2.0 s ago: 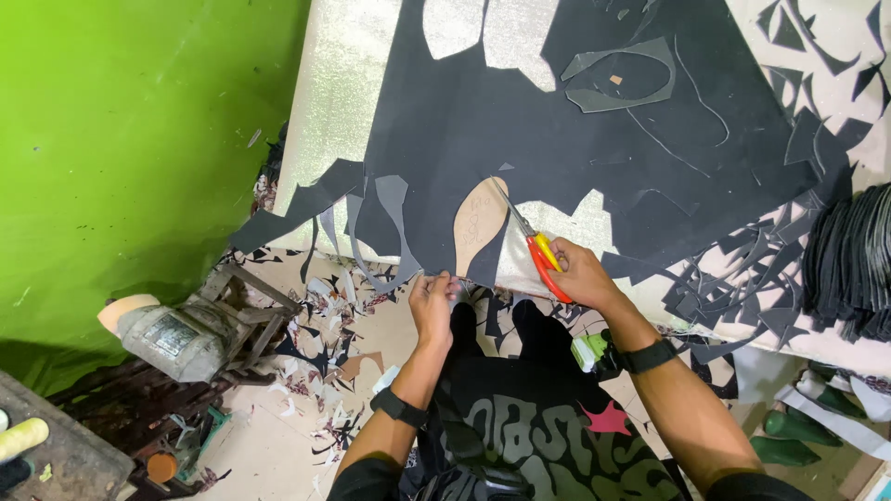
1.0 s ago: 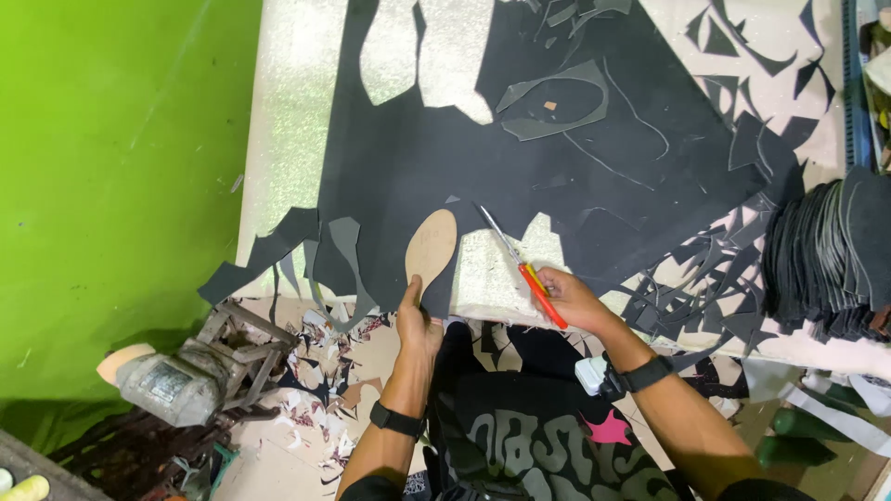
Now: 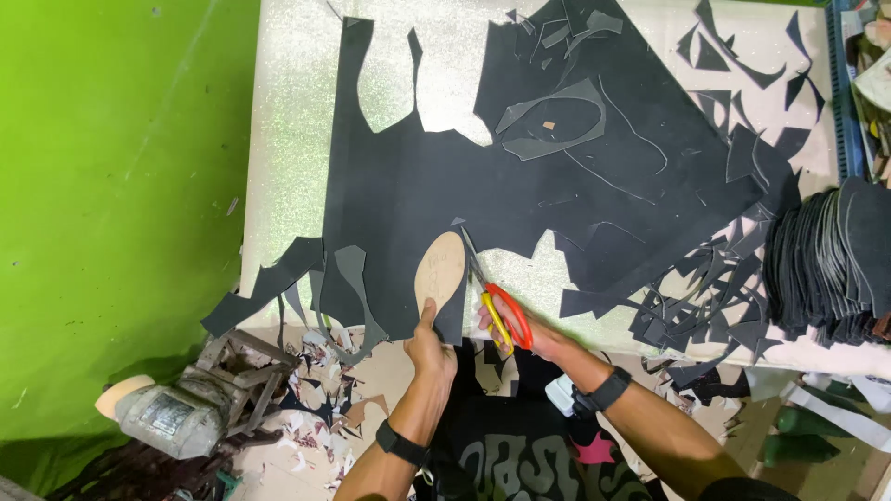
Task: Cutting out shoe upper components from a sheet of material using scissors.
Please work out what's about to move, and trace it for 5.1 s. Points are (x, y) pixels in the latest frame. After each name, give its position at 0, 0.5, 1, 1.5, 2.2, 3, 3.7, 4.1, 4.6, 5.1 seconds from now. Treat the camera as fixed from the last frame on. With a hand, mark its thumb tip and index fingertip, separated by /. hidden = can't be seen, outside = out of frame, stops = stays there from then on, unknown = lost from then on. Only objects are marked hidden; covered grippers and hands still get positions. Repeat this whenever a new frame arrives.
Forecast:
scissors with red and yellow handles: (490, 291) (491, 282) (491, 283) (493, 280) (493, 282) (489, 272) (492, 281) (533, 294) (527, 240) (533, 232)
left hand: (429, 300)/(423, 295) (433, 291)/(435, 293) (434, 291)/(434, 288) (436, 288)/(436, 285) (434, 287)/(436, 287) (436, 298)/(433, 296) (440, 301)/(441, 303) (434, 298)/(435, 298) (437, 300)/(432, 299) (442, 303)/(425, 295)
right hand: (498, 293)/(480, 313) (487, 292)/(482, 294) (491, 317)/(488, 311) (490, 302)/(496, 311) (488, 306)/(490, 307) (483, 288)/(494, 300) (482, 294)/(493, 300) (528, 291)/(534, 321) (510, 260)/(534, 272) (517, 250)/(541, 266)

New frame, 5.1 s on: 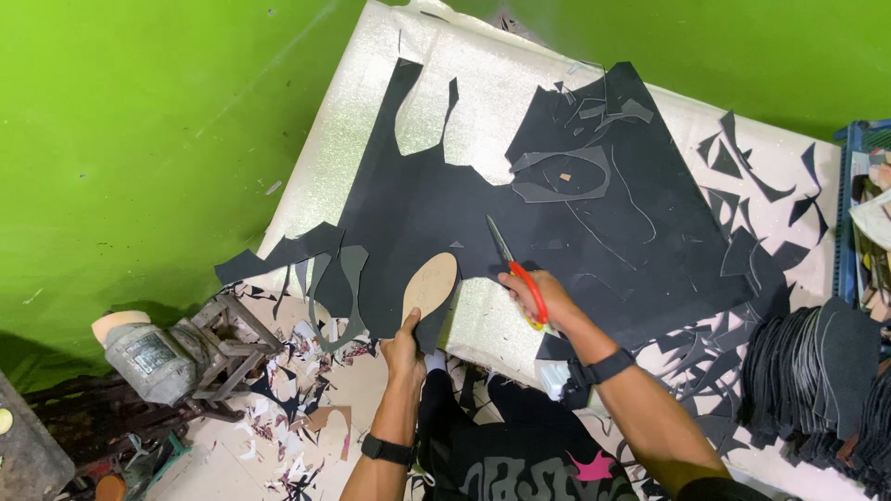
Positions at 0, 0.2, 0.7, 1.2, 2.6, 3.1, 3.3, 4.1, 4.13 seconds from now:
scissors with red and yellow handles: (515, 270) (515, 283) (530, 270) (520, 264) (508, 275) (511, 269) (510, 267) (494, 257) (496, 257)
left hand: (417, 311)/(405, 302) (415, 309)/(401, 301) (410, 312)/(410, 304) (408, 313)/(416, 308) (419, 316)/(416, 314) (413, 315)/(415, 310) (415, 312)/(415, 308) (426, 306)/(426, 305) (427, 306)/(428, 305)
right hand: (497, 281)/(516, 304) (509, 288)/(526, 307) (526, 253)/(546, 300) (514, 246)/(525, 293) (507, 287)/(522, 292) (510, 265)/(524, 290) (507, 258)/(520, 290) (488, 271)/(514, 276) (490, 271)/(514, 277)

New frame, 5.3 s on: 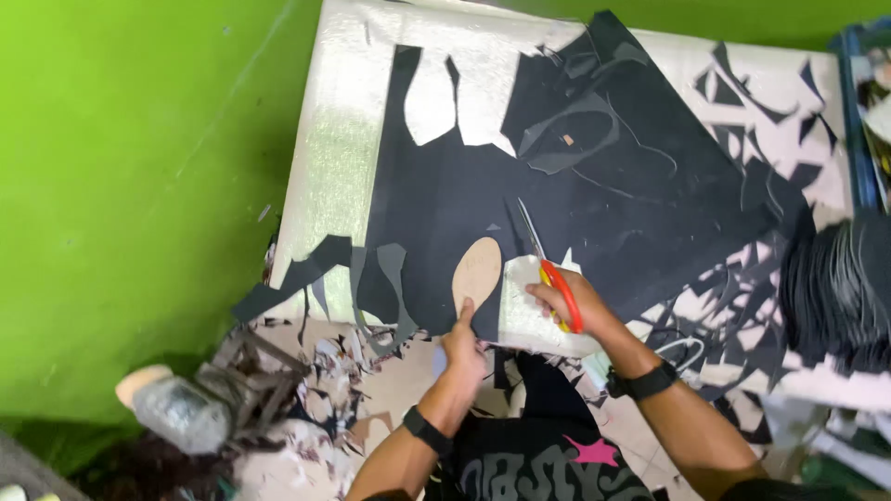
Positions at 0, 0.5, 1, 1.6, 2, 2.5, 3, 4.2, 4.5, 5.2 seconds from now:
scissors with red and yellow handles: (548, 269) (509, 288) (522, 279) (541, 287) (563, 312) (512, 402) (525, 363) (481, 368) stops
left hand: (473, 305)/(476, 309) (470, 305)/(477, 315) (417, 309)/(435, 307) (420, 312)/(423, 323) (437, 320)/(435, 322) (443, 320)/(442, 325) (444, 321)/(440, 327) (460, 325)/(450, 319) (460, 323)/(450, 320) (462, 326)/(454, 325)
right hand: (528, 291)/(540, 297) (486, 304)/(495, 305) (496, 296)/(507, 297) (516, 300)/(532, 304) (539, 320)/(541, 327) (501, 410)/(501, 412) (503, 371)/(506, 378) (470, 370)/(468, 382) (471, 370)/(470, 372) (467, 371)/(470, 375)

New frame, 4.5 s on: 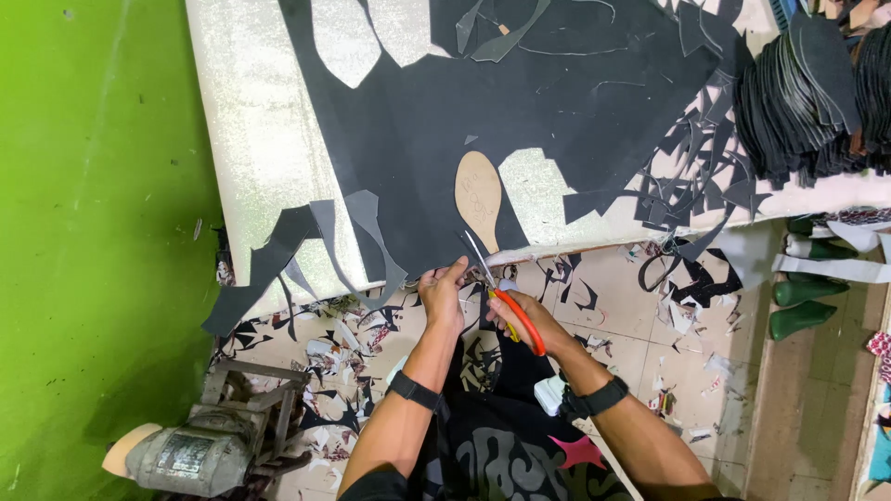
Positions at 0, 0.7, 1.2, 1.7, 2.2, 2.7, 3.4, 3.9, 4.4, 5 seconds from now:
left hand: (463, 262)/(452, 263) (466, 264)/(458, 266) (465, 263)/(458, 263) (470, 261)/(466, 262) (447, 251)/(454, 262) (452, 251)/(456, 255) stops
right hand: (492, 300)/(490, 304) (489, 303)/(490, 307) (490, 317)/(506, 332) (481, 301)/(494, 315) (487, 306)/(505, 321) (492, 290)/(490, 302) (476, 301)/(490, 310) (479, 299)/(491, 318) (477, 300)/(487, 314) (469, 292)/(474, 298)

